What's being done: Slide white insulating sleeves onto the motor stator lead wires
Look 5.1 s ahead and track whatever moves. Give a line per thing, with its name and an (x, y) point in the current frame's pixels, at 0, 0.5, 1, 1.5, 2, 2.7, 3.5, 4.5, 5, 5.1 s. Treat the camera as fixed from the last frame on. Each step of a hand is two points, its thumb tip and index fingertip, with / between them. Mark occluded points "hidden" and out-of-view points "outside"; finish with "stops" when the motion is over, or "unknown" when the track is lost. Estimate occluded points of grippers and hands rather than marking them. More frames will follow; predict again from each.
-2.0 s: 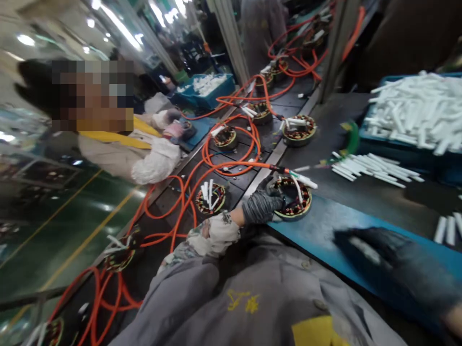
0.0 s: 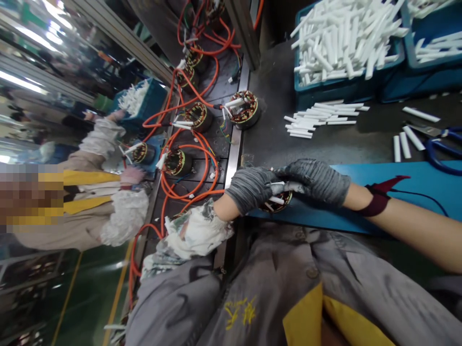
copper-wound motor stator with orange cable: (274, 192) (272, 192) (271, 191) (274, 191) (275, 191) (269, 183) (266, 175) stops
thin white insulating sleeve: hidden hidden hidden hidden hidden hidden hidden (307, 168) (295, 171) (292, 172)
left hand: (282, 185)/(273, 184) (277, 181)/(278, 167) (267, 185)/(273, 177) (273, 189)/(281, 179) (282, 196)/(287, 171) (276, 199)/(270, 170) (277, 190)/(271, 172) (276, 193)/(271, 179) stops
right hand: (283, 186)/(273, 172) (292, 202)/(277, 193) (271, 196)/(264, 189) (275, 190)/(277, 191) (299, 196)/(297, 188) unknown

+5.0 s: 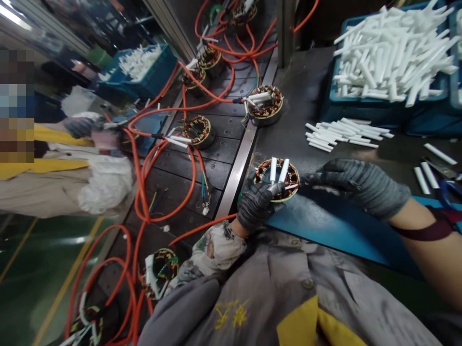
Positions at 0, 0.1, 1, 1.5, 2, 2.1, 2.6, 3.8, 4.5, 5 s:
copper-wound motor stator with orange cable: (276, 181) (276, 181) (280, 175) (277, 175) (275, 175) (276, 175) (274, 175) (212, 201) (64, 284) (64, 284)
copper-wound motor stator with orange cable: (198, 132) (198, 132) (198, 132) (198, 132) (198, 132) (198, 132) (198, 132) (198, 132) (198, 132) (215, 187)
thin white insulating sleeve: hidden hidden hidden hidden hidden hidden (313, 176) (243, 154) hidden hidden
left hand: (284, 203)/(283, 186) (284, 203)/(281, 186) (283, 195)/(282, 182) (282, 191)/(279, 176) (281, 193)/(279, 177) (281, 193)/(279, 178) (283, 194)/(279, 178) (245, 186)/(235, 170) (183, 184)/(164, 175) (225, 187)/(221, 180)
right hand: (317, 183)/(303, 182) (310, 185)/(300, 184) (379, 169)/(381, 168) (354, 148)/(358, 152) (324, 149)/(329, 146) (320, 148)/(324, 146) (318, 178)/(309, 172) unknown

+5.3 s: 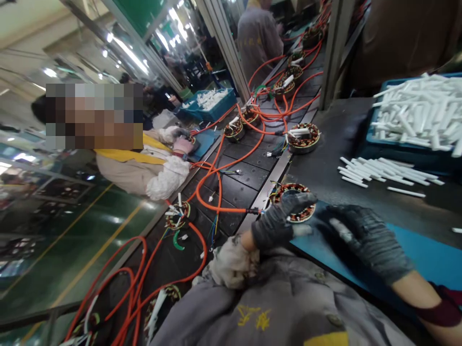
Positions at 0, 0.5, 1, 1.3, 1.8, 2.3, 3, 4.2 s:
copper-wound motor stator with orange cable: (292, 204) (294, 203) (299, 211) (312, 221) (311, 222) (328, 225) (325, 227) (324, 222)
left hand: (303, 222)/(306, 199) (262, 221)/(265, 206) (304, 223)/(312, 216) (302, 200)/(304, 190) (321, 196)/(315, 196) (359, 214)/(350, 206) (346, 220)/(331, 216) (338, 215)/(337, 194)
right hand: (334, 223)/(326, 214) (316, 226)/(310, 215) (316, 229)/(310, 214) (341, 222)/(333, 210) (333, 209)/(329, 210) (359, 224)/(349, 220) (357, 236)/(341, 211) (372, 244)/(362, 236)

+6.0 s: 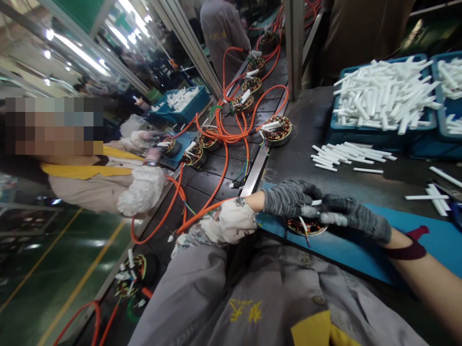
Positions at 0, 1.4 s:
copper-wound motor stator with orange cable: (307, 218) (294, 196)
left hand: (314, 214)/(315, 213) (278, 201)/(290, 191)
right hand: (318, 219)/(312, 215) (306, 223)/(305, 215)

